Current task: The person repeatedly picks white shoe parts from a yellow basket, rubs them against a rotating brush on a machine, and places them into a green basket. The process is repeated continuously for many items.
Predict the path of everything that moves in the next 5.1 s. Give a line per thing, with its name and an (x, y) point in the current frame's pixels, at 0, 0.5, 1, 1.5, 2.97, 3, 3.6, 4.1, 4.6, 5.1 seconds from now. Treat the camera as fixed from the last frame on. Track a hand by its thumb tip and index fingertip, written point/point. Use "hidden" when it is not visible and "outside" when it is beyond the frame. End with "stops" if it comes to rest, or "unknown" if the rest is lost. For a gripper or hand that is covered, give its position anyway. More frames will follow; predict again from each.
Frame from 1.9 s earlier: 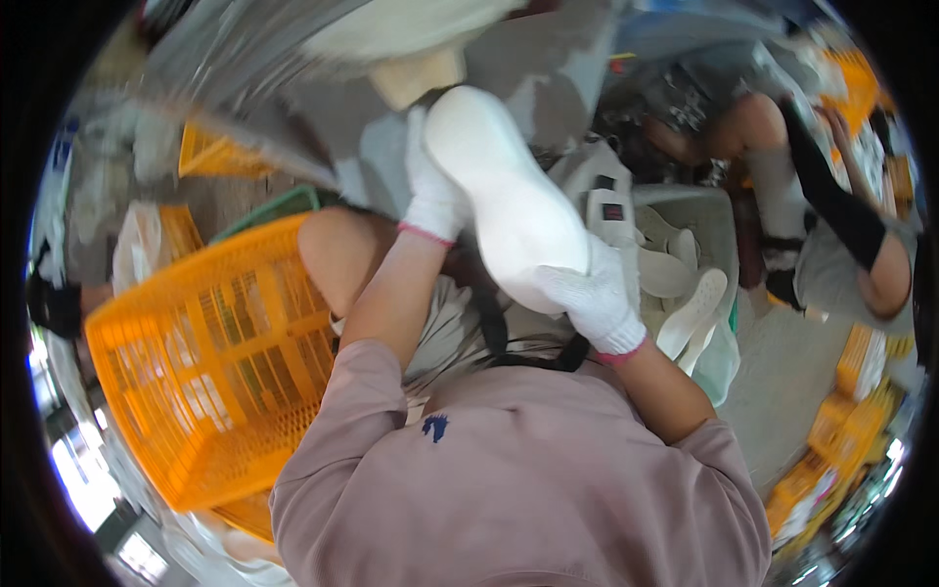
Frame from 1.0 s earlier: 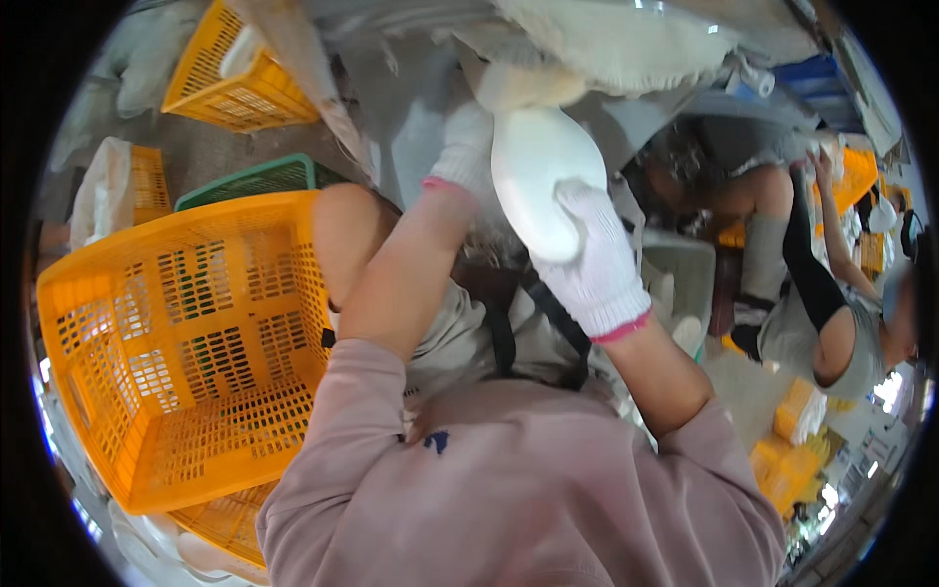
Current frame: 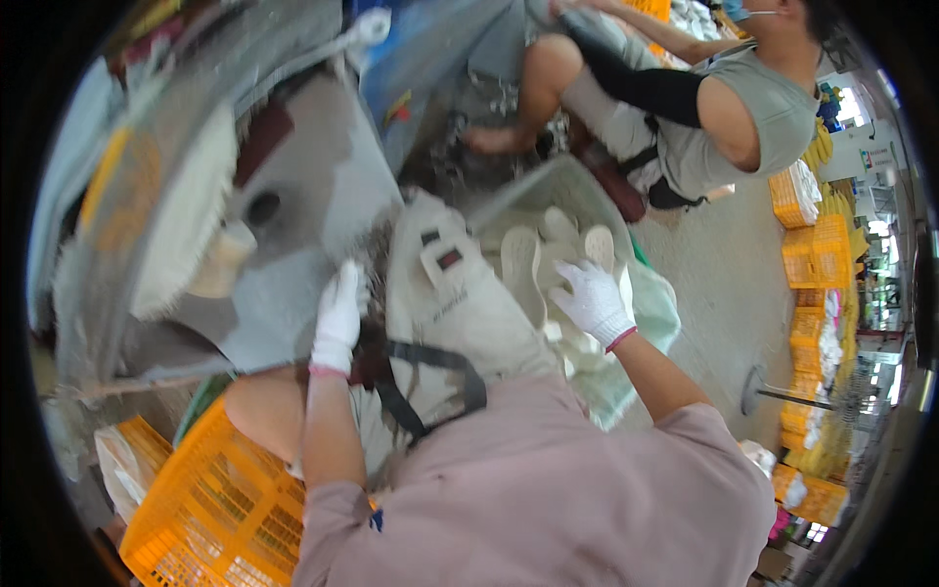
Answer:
green basket with white liner and soles: (580, 279) (587, 303) (672, 453) hidden outside stops
empty yellow basket: (220, 514) (233, 529) (243, 540) (251, 549) (314, 469) stops
white liner sack: hidden hidden hidden hidden hidden hidden outside hidden (279, 570) (301, 478)
left hand: (346, 263)/(362, 270) (313, 300)/(325, 320) (312, 283)/(310, 293) (214, 557)/(215, 552) (332, 530)/(329, 522) (333, 537)/(328, 529) outside unknown
right hand: (557, 297)/(557, 272) (483, 235)/(481, 233) (613, 399)/(620, 398) (440, 258)/(426, 236) (395, 329)/(385, 313) (388, 330)/(377, 313) outside unknown

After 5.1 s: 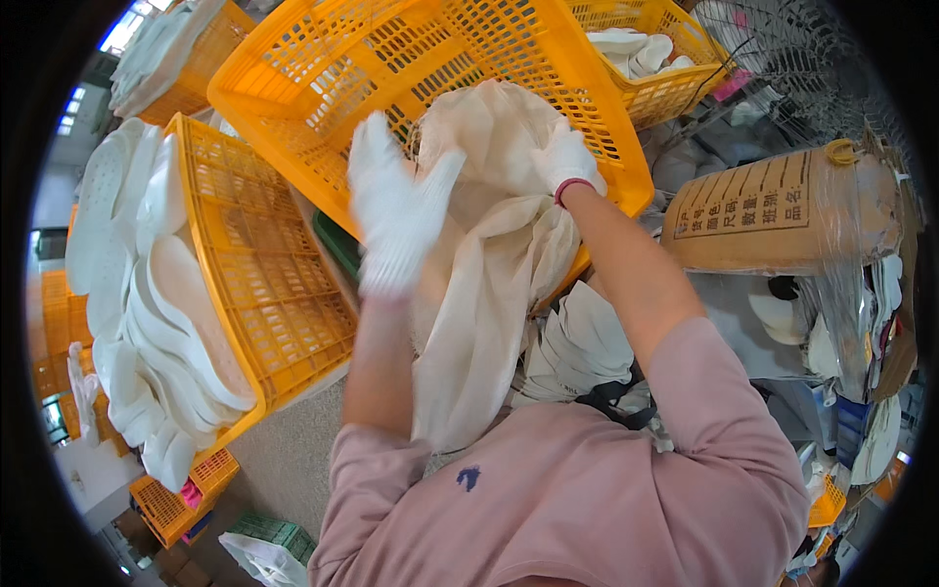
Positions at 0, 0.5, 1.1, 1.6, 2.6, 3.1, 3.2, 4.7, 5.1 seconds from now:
empty yellow basket: (433, 110) (433, 110) (433, 110) (433, 110) (433, 110) (435, 151) (430, 138) hidden outside
white liner sack: (484, 242) (407, 228) (400, 107) (424, 121) (430, 140) (434, 151) (430, 141) hidden outside
left hand: (444, 162)/(378, 119) (172, 313)/(153, 301) (246, 130)/(243, 136) (376, 268)/(365, 253) (475, 310)/(461, 297) (379, 278)/(379, 265) (366, 295)/(359, 278) unknown
right hand: (534, 152)/(566, 124) (511, 80)/(524, 65) outside (592, 83)/(586, 63) (656, 181)/(645, 166) (544, 233)/(529, 214) (530, 229)/(529, 226) outside outside

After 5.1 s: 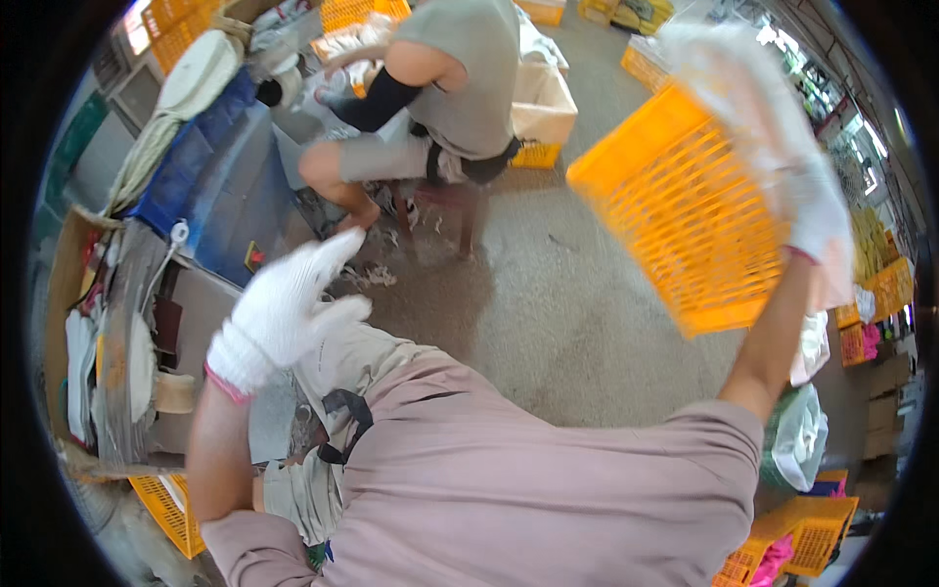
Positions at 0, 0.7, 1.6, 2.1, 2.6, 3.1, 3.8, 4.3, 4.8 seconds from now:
empty yellow basket: (697, 213) (530, 296) hidden hidden hidden hidden hidden hidden hidden
white liner sack: (763, 125) (539, 291) hidden hidden hidden hidden hidden hidden hidden
left hand: (344, 307)/(347, 239) (292, 462)/(278, 455) outside outside outside outside outside outside (312, 561)/outside
right hand: (759, 164)/(769, 169) (448, 302)/(453, 302) (307, 254)/(309, 250) (302, 256)/(301, 249) outside outside (223, 580)/(225, 583) (188, 529)/(200, 532) (232, 503)/(249, 502)

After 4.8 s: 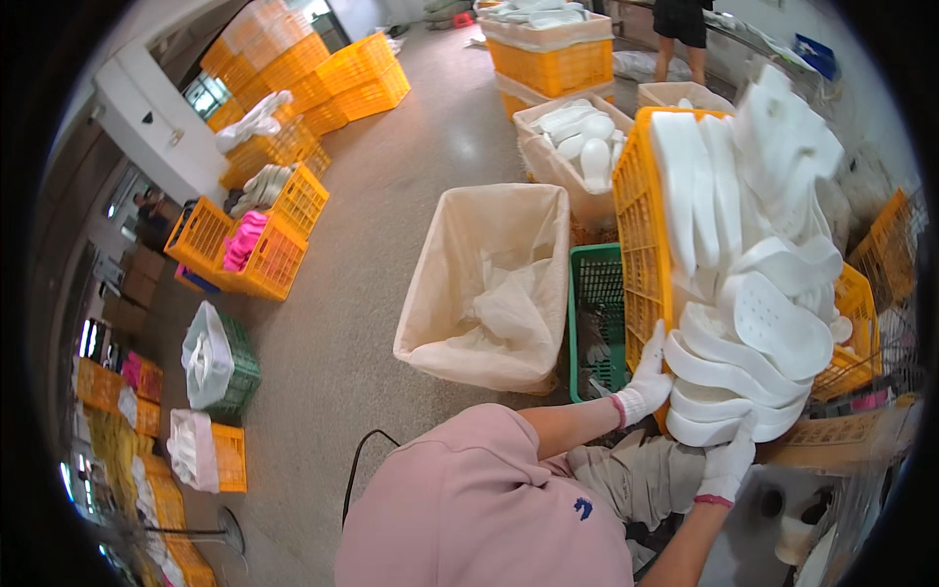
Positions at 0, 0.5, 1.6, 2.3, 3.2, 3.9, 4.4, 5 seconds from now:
yellow basket full of white soles: (726, 271) (721, 276) (751, 304) stops
white perforated shoe sole: hidden hidden (809, 229) outside outside (719, 565) (736, 549) (730, 559)
left hand: (674, 361)/(659, 317) (635, 346)/(641, 311) (857, 175)/(840, 110) (728, 579)/(726, 583) (743, 578)/(740, 575) (732, 562)/(728, 552) (774, 510)/(768, 539) (760, 551)/(765, 546)
right hand: (758, 410)/(741, 404) (741, 418)/(740, 424) (695, 515)/(723, 512) outside outside (770, 572)/(768, 578) (709, 558)/(734, 554) (759, 532)/(755, 539)

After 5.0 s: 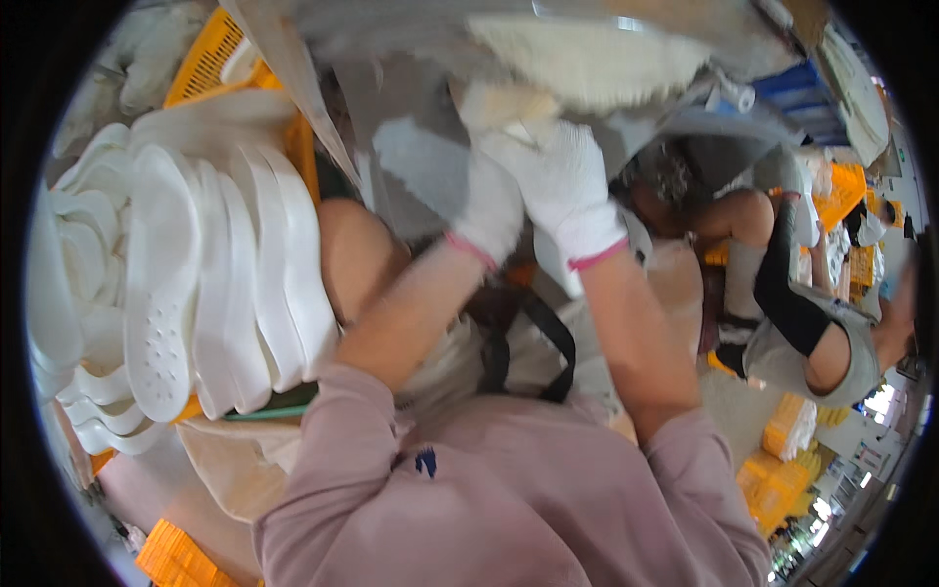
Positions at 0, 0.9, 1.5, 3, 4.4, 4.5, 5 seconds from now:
white perforated shoe sole: (546, 198) (506, 190) (508, 139) (674, 268) hidden hidden hidden
white perforated shoe sole: (161, 282) (161, 282) (161, 282) (161, 282) (193, 413) (212, 418) (646, 297)
left hand: (540, 138)/(535, 119) (468, 114)/(508, 117) (471, 127)/(486, 110) (444, 245)/(422, 196) (166, 382)/(171, 350) (171, 396)/(174, 364) (603, 301)/(591, 216)
right hand: (499, 164)/(515, 159) (487, 249)/(522, 200) (483, 167)/(517, 141) (666, 319)/(680, 300) (275, 321)/(235, 266) (287, 325)/(256, 249) (714, 282)/(707, 269)

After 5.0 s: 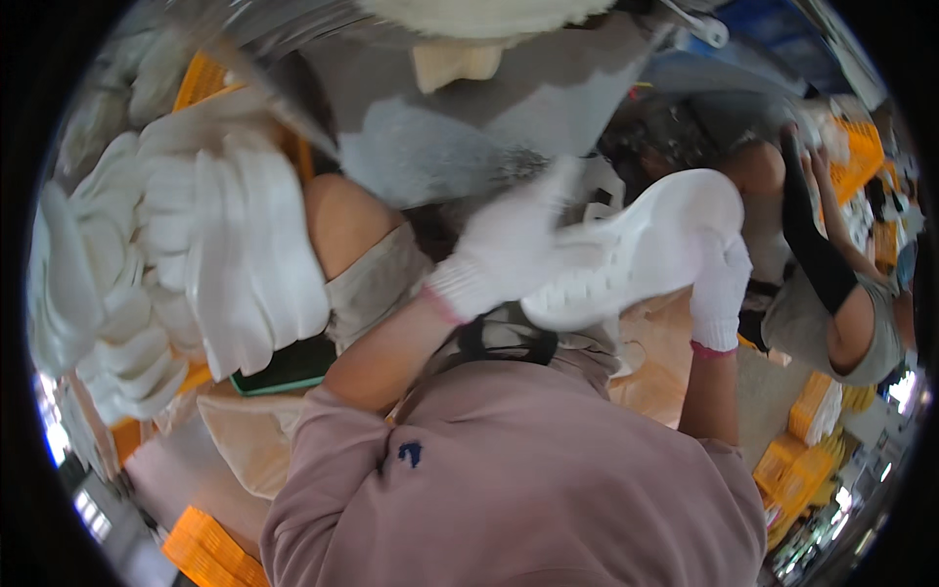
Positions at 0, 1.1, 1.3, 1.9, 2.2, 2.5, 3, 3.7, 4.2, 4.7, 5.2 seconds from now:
white perforated shoe sole: (638, 249) (498, 151) (591, 112) (547, 122) (512, 137) (487, 119) (483, 107) (523, 177) (499, 165) (478, 125) (528, 188)
left hand: (583, 249)/(565, 166) (498, 149)/(496, 129) (567, 87)/(560, 86) (555, 110)/(544, 110) (458, 95)/(520, 98) (451, 78)/(477, 74) (510, 103)/(498, 96) (459, 89)/(492, 95) (432, 101)/(502, 108) (434, 106)/(489, 100) (454, 109)/(493, 98)
right hand: (709, 229)/(703, 218) (549, 92)/(551, 78) (585, 129)/(632, 91) (549, 93)/(572, 53) (541, 207)/(528, 183) (482, 154)/(488, 133) (463, 110)/(476, 99) (473, 181)/(476, 157) (474, 225)/(499, 163) (476, 166)/(501, 135) (538, 223)/(543, 204)

